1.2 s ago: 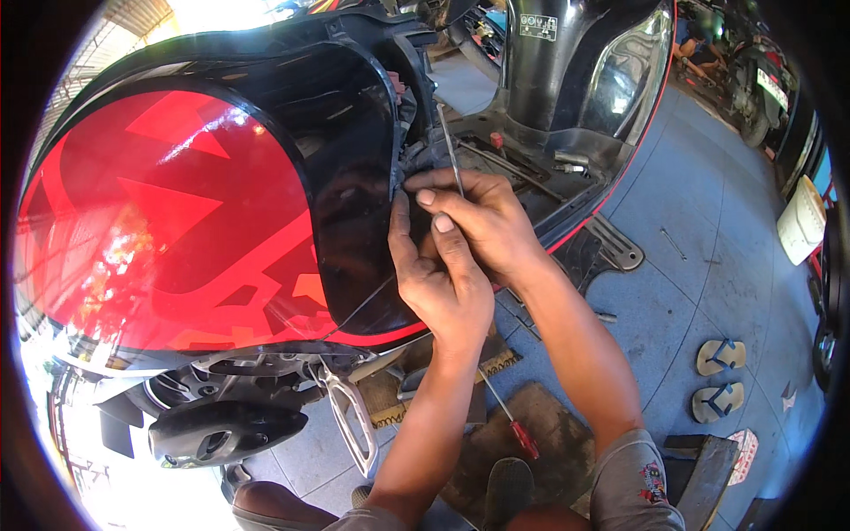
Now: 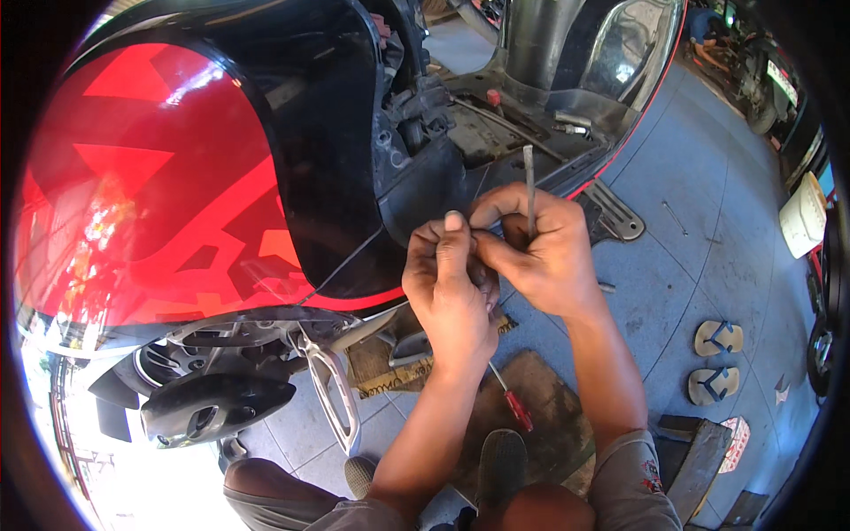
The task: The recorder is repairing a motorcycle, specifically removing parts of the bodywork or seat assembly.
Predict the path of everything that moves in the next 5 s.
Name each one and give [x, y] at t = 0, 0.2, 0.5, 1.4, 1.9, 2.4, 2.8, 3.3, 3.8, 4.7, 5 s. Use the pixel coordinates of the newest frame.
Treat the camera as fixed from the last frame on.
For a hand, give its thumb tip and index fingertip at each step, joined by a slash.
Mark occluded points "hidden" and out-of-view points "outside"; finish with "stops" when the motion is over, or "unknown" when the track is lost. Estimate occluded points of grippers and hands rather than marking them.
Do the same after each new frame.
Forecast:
flat metal pry tool: [531, 210] [535, 222] [533, 229] [512, 160] [409, 117] [404, 103] [420, 102] [569, 283] [569, 283] hidden hidden
red-handled screwdriver: [507, 392] [507, 392] [507, 392] [507, 392] [507, 392] [507, 392] [507, 392] [507, 392] [555, 362] hidden hidden
handful of small screws and clips: [474, 259] [474, 265] [474, 278] [453, 268] [483, 290] [473, 294] [484, 302] [513, 386] [549, 501] hidden hidden
left hand: [446, 218]/[457, 235] [456, 235]/[462, 249] [458, 252]/[461, 257] [421, 252]/[438, 261] [463, 277]/[481, 268] [454, 284]/[464, 275] [465, 286]/[486, 286] [534, 364]/[546, 364] [586, 499]/[609, 482] unknown
right hand: [476, 235]/[477, 222] [483, 250]/[479, 231] [485, 265]/[481, 249] [461, 213]/[456, 191] [398, 165]/[394, 151] [389, 145]/[388, 127] [401, 143]/[402, 125] [560, 403]/[562, 389] [545, 375]/[554, 369] unknown

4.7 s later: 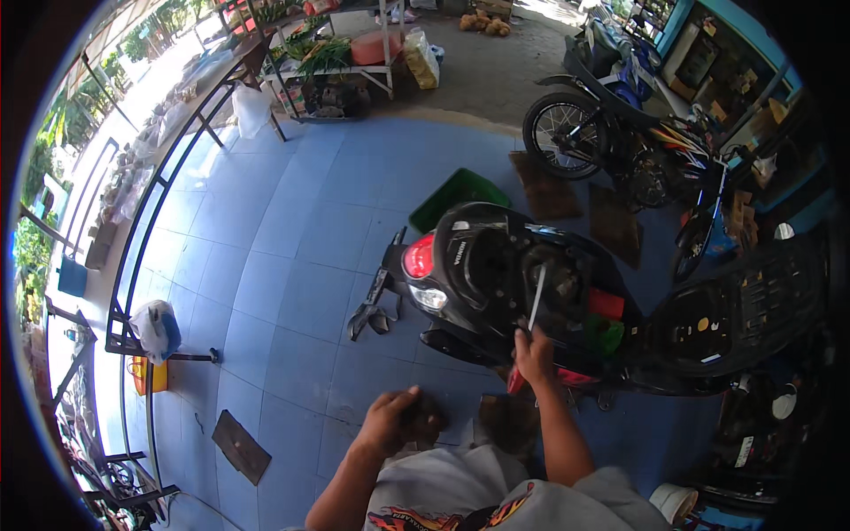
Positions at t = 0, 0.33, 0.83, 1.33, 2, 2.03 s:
red-handled screwdriver: [529, 329] [436, 278] [438, 207] [420, 190] [465, 134] [466, 136]
handful of small screws and clips: [413, 416] [299, 344] [224, 283] [310, 142] [405, 85] [407, 83]
left hand: [418, 390]/[427, 410] [298, 317]/[303, 333] [225, 266]/[227, 272] [310, 134]/[321, 146] [414, 86]/[412, 88] [416, 82]/[415, 84]
right hand: [521, 332]/[522, 329] [458, 287]/[464, 290] [473, 244]/[483, 251] [478, 254]/[484, 275] [467, 239]/[461, 265] [467, 240]/[460, 264]

